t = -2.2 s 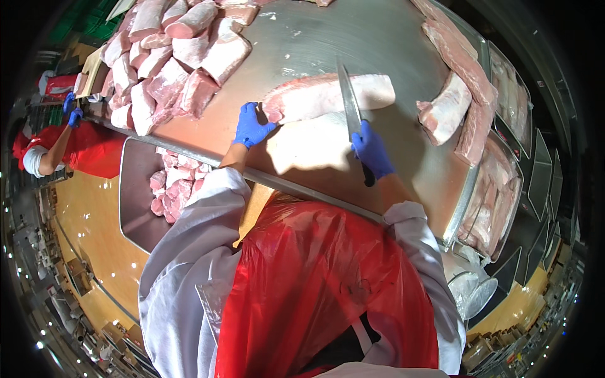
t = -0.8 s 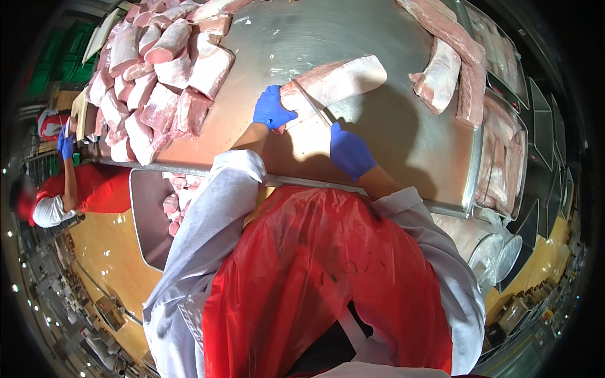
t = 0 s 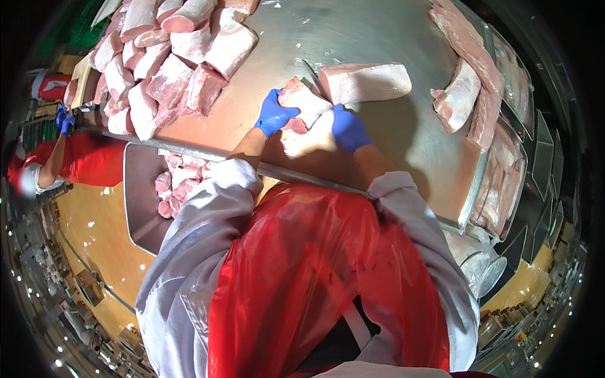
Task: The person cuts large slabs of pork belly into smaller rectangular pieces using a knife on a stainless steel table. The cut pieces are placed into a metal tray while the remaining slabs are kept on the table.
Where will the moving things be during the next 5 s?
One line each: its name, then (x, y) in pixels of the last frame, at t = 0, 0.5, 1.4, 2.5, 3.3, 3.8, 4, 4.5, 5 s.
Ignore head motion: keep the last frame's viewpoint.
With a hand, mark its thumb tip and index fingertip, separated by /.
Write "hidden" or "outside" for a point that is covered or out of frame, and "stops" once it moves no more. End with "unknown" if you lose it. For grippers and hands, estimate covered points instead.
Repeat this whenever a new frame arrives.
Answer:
long butcher knife: (323, 93) (327, 117) (391, 101) (377, 94) (388, 101) (389, 102) (387, 103) (377, 109) (384, 127)
pork slab with red end: (365, 82) (365, 82) (365, 82) (364, 83) (369, 84) (370, 84) (369, 84) (390, 81) (390, 81)
pork end piece: (302, 104) (275, 90) hidden hidden hidden hidden hidden hidden hidden
rectangular pork piece: hidden hidden hidden hidden hidden hidden hidden (349, 87) (315, 71)
left hand: (298, 110)/(288, 98) (253, 94)/(259, 78) (326, 82)/(319, 53) (334, 95)/(330, 67) (352, 90)/(346, 72) (351, 89)/(346, 72) (351, 90)/(346, 72) (354, 93)/(344, 73) (311, 67)/(294, 55)
right hand: (339, 121)/(340, 117) (335, 127)/(335, 121) (395, 124)/(399, 119) (386, 119)/(385, 115) (398, 128)/(397, 125) (403, 130)/(401, 125) (400, 129)/(399, 124) (383, 118)/(382, 117) (390, 144)/(391, 138)

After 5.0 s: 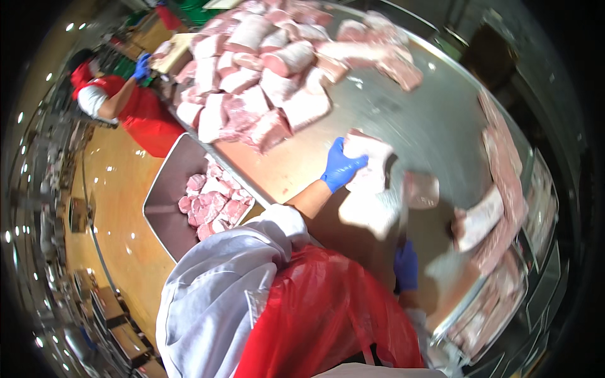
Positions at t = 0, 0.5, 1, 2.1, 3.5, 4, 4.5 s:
long butcher knife: (403, 230) (428, 239) (484, 287) (468, 308) (393, 222) (383, 230) (384, 211)
curved fat-covered pork slab: (477, 219) (477, 219) (477, 219) (477, 219) (397, 221) stops
rectangular pork piece: (367, 161) outside hidden hidden hidden hidden hidden
left hand: (365, 157)/(357, 140) outside (420, 201)/(425, 182) (452, 233)/(453, 207) (344, 229)/(349, 187) (359, 233)/(366, 192) (358, 224)/(366, 194)
right hand: (401, 246)/(405, 241) (418, 255)/(417, 256) (464, 297)/(468, 292) (450, 314)/(452, 312) (395, 250)/(400, 245) (383, 262)/(386, 258) (380, 231)/(384, 231)

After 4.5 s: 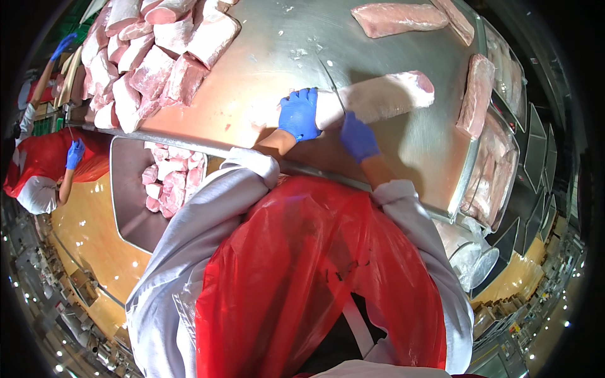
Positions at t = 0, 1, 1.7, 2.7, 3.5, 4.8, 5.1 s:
long butcher knife: (340, 102) (344, 98) (398, 109) (385, 89) (383, 99) (420, 147) (454, 164)
curved fat-covered pork slab: (359, 101) (384, 95) (384, 95) (390, 90) (404, 91) (404, 91) (411, 89)
rectangular pork piece: hidden hidden hidden hidden (376, 93) (121, 46) (123, 48)
left hand: (319, 125)/(313, 91) (165, 21)/(166, 16) (302, 54)/(287, 28) (368, 114)/(361, 82) (366, 106)/(354, 77) (162, 38)/(137, 46) (391, 105)/(397, 71)
right hand: (347, 123)/(350, 122) (348, 118)/(351, 110) (401, 137)/(404, 134) (393, 115)/(393, 112) (390, 121)/(389, 118) (413, 155)/(414, 151) (450, 180)/(453, 176)

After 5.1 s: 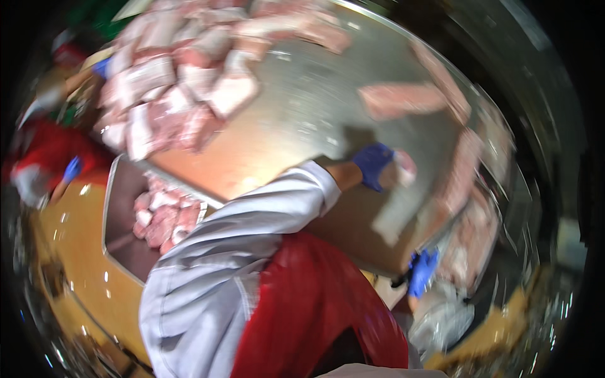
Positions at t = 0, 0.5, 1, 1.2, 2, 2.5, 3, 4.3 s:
long butcher knife: (430, 236) (439, 247) (408, 208) (409, 213) (421, 236) (412, 214) (320, 153) (304, 131)
curved fat-covered pork slab: (399, 168) (377, 153) (172, 78) (212, 83) stops
long pink pork slab: (403, 99) (403, 99) (403, 99) (403, 99) (388, 100) (339, 120) (325, 134) (329, 123)
left hand: (379, 183)/(389, 151) (383, 158)/(381, 138) (187, 79)/(153, 77) (203, 86)/(170, 83) (368, 109)/(361, 101) (328, 153)/(331, 119) (276, 174)/(249, 144) (293, 158)/(280, 135)
right hand: (425, 250)/(428, 247) (420, 266)/(421, 264) (401, 233)/(402, 231) (400, 235)/(400, 236) (405, 253)/(404, 253) (402, 231)/(401, 231) (335, 180)/(336, 175) (316, 152)/(318, 147)

